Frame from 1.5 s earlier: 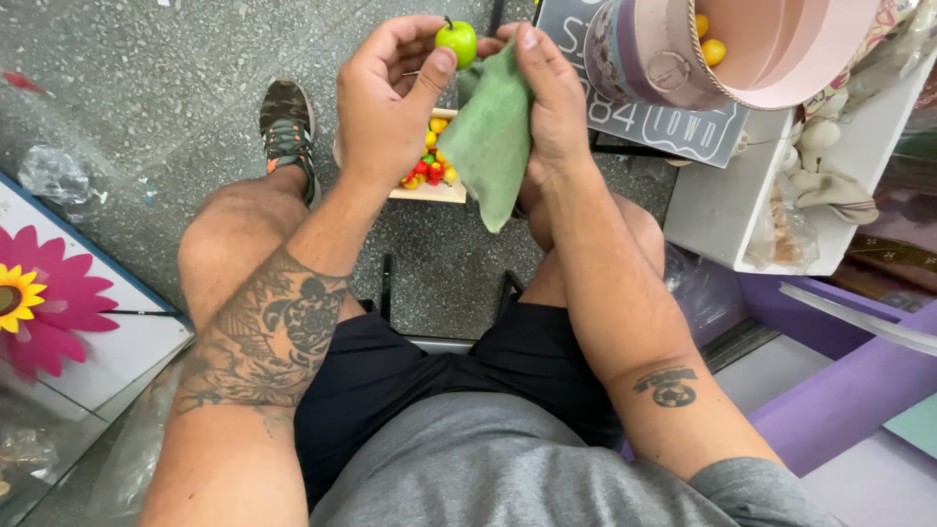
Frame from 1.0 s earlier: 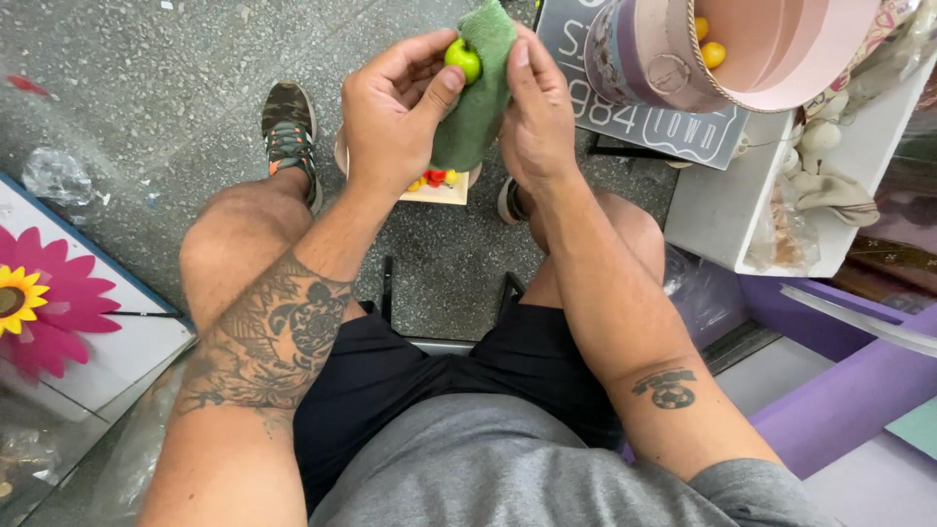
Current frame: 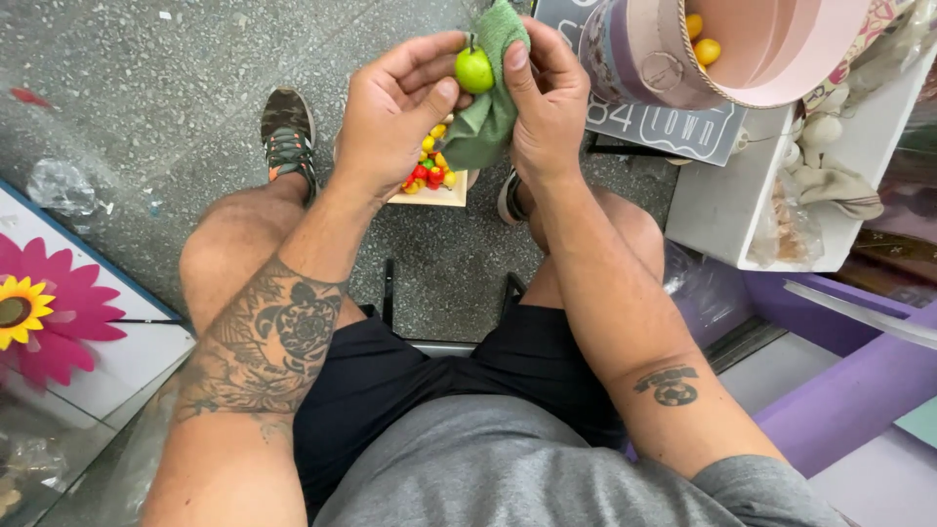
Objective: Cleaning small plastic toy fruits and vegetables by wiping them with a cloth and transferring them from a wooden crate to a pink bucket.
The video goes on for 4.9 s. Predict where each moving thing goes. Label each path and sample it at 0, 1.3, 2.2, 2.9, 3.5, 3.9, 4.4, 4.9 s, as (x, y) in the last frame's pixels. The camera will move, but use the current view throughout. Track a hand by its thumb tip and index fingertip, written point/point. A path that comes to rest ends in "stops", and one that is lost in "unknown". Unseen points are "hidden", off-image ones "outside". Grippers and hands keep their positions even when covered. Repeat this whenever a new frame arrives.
green cloth: (489, 100) (482, 87) (510, 105) (518, 121) (611, 264) (773, 225) (789, 205) (730, 195)
green toy apple: (473, 69) (451, 73) (445, 148) hidden hidden hidden hidden (453, 146)
left hand: (462, 87)/(460, 38) (435, 72)/(447, 51) (442, 166)/(453, 138) (442, 124)/(430, 84) (627, 57)/(639, 43) (696, 9)/(683, 13) (657, 57)/(644, 47) (797, 52)/outside
right hand: (512, 48)/(509, 21) (477, 90)/(489, 55) (539, 35)/(531, 26) (558, 44)/(539, 23) (611, 228)/(571, 214) (839, 226)/(809, 180) (858, 201)/(821, 154) (797, 178)/(757, 140)

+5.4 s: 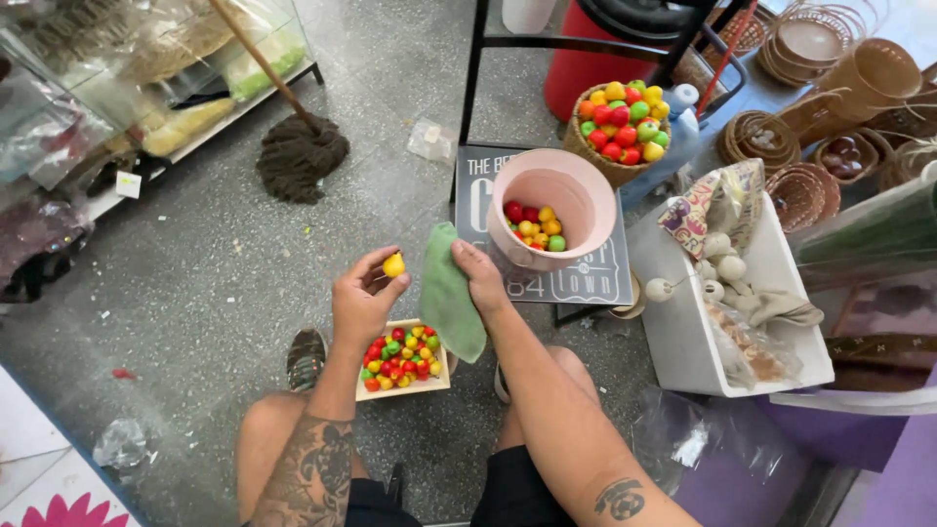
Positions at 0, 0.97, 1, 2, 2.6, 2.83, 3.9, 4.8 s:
green cloth: (451, 296) (368, 252) (373, 253) (406, 277) (407, 272) (408, 286) (416, 289) (405, 294)
yellow toy fruit: (394, 265) (351, 250) (354, 250) (392, 259) (391, 257) (391, 262) stops
left hand: (409, 279)/(395, 249) (361, 259)/(351, 238) (362, 259)/(352, 238) (389, 264)/(389, 247) (402, 269)/(386, 241) (403, 269)/(392, 247) (394, 266)/(395, 247) (393, 272)/(386, 251)
right hand: (452, 246)/(442, 242) (392, 241)/(374, 259) (394, 243)/(378, 261) (410, 241)/(409, 243) (408, 238)/(404, 244) (410, 238)/(406, 246) (423, 235)/(412, 253) (409, 242)/(400, 254)

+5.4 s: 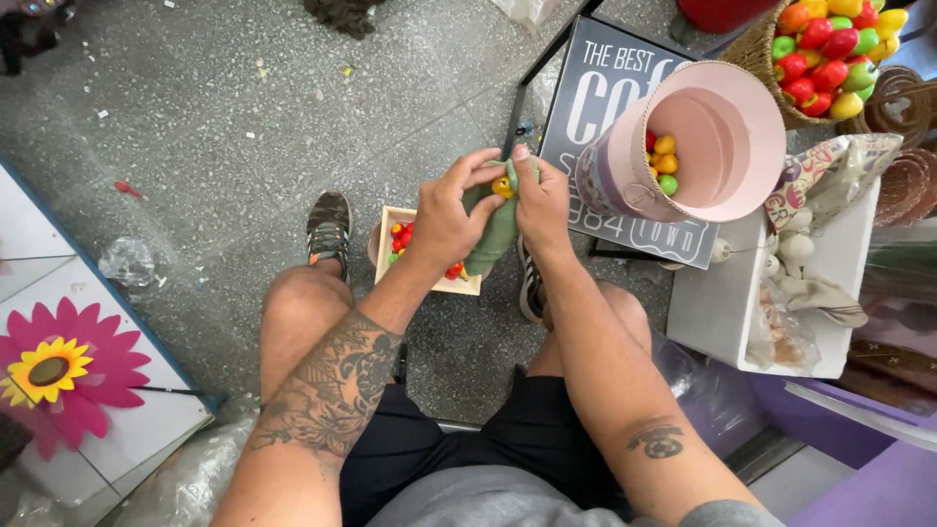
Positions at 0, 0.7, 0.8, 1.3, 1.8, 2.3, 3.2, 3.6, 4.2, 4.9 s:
green cloth: (496, 224) (497, 217) (498, 218) (500, 216) (491, 193) (489, 191) (496, 189) (513, 180) (525, 197) (573, 273)
yellow toy fruit: (502, 187) (504, 185) (500, 183) (503, 184) (493, 179) (492, 170) (464, 163) hidden hidden hidden
left hand: (503, 196)/(502, 153) (513, 199)/(503, 163) (513, 197)/(502, 164) (515, 198)/(505, 171) (495, 190)/(494, 158) (496, 181)/(491, 154) (469, 179)/(461, 153) (422, 245)/(434, 229) (493, 194)/(499, 179) (751, 198)/(761, 187)
right hand: (524, 147)/(508, 174) (526, 145)/(514, 176) (518, 149)/(508, 176) (528, 150)/(509, 177) (518, 151)/(498, 178) (516, 147)/(495, 155) (528, 162)/(514, 171) (557, 155)/(540, 176) (606, 160)/(555, 165) (578, 239)/(550, 246)

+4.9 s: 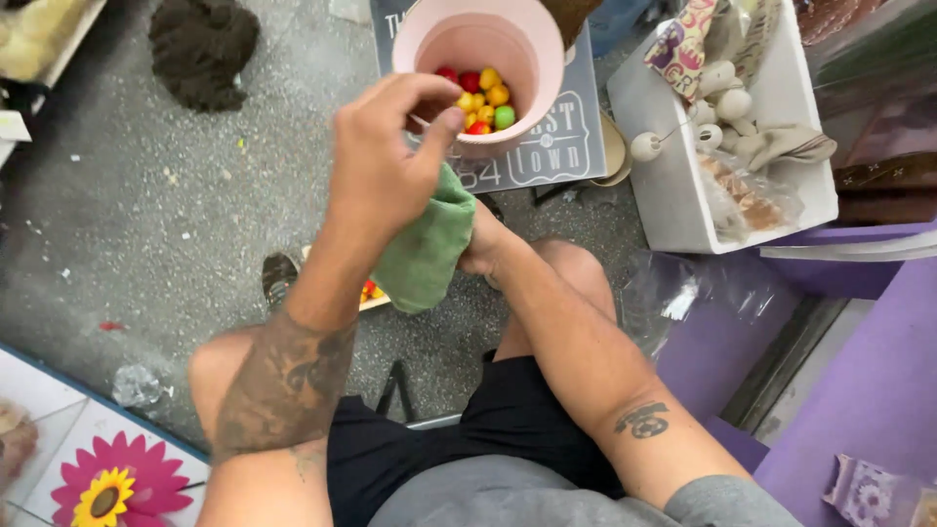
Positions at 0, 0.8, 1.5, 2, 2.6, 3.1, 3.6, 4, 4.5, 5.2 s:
green cloth: (429, 244) (476, 266) (417, 314) (420, 501) outside outside outside outside outside outside
green toy apple: (504, 117) (504, 117) (336, 334) outside outside outside outside outside outside outside
left hand: (456, 113)/(462, 97) (502, 107)/(496, 99) (350, 356)/(321, 329) outside outside outside outside outside outside outside
right hand: (416, 212)/(395, 230) (459, 229)/(438, 231) (408, 295)/(380, 301) (423, 451)/(390, 465) outside/(380, 490) outside (435, 497)/outside outside/(409, 523) outside outside

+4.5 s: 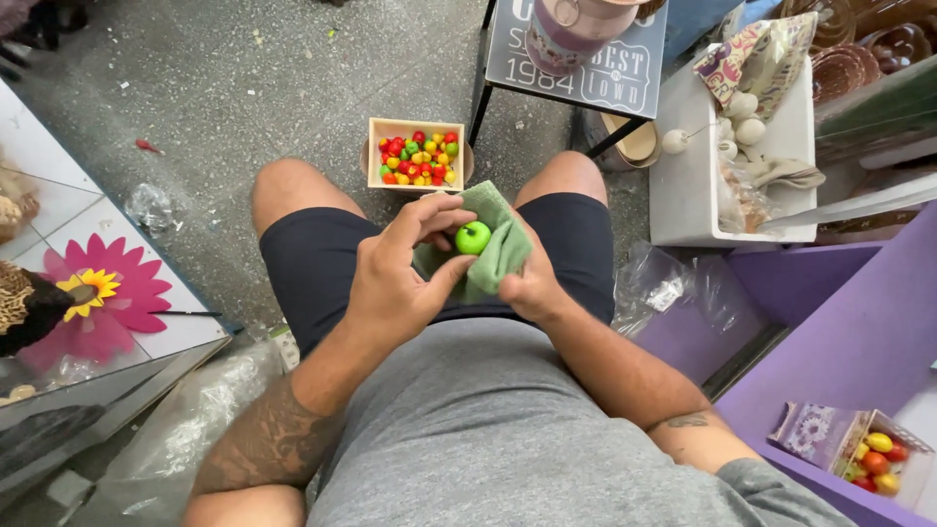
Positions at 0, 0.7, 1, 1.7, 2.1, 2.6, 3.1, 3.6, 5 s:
green cloth: (493, 243) (496, 247) (497, 235) (494, 236) (495, 226) (500, 241) (503, 243) (504, 249) (511, 145)
green toy apple: (473, 237) (481, 250) (485, 243) (479, 249) (481, 242) (479, 263) (485, 265) (485, 263) (474, 186)
left hand: (476, 251)/(461, 198) (471, 258)/(477, 234) (481, 252)/(481, 225) (491, 262)/(479, 230) (497, 266)/(481, 226) (496, 281)/(473, 242) (493, 274)/(487, 247) (489, 270)/(482, 245) (470, 185)/(467, 168)
right hand: (502, 300)/(475, 201) (516, 204)/(497, 238) (526, 195)/(494, 230) (509, 194)/(493, 225) (518, 188)/(495, 218) (513, 220)/(499, 235) (511, 224)/(504, 241) (504, 236)/(508, 241) (475, 160)/(487, 146)

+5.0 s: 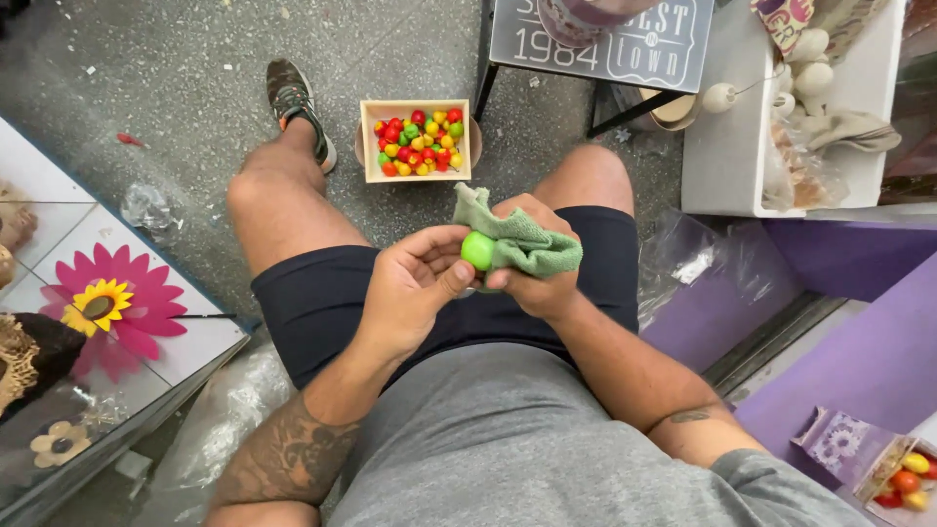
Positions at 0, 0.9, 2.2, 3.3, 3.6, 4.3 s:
green cloth: (517, 240) (540, 136) (528, 162) (521, 174) (495, 187) (481, 283)
green toy apple: (477, 250) (433, 158) (491, 125) hidden hidden hidden
yellow toy fruit: hidden hidden hidden (644, 60) (478, 198) (444, 317)
left hand: (471, 264)/(468, 231) (436, 162)/(423, 153) outside (641, 79)/(647, 44) (469, 201)/(479, 176) (456, 337)/(437, 297)
right hand: (474, 264)/(488, 239) (533, 110)/(540, 120) (548, 151)/(535, 148) (508, 166)/(515, 139) (509, 164)/(496, 151) (479, 282)/(474, 261)

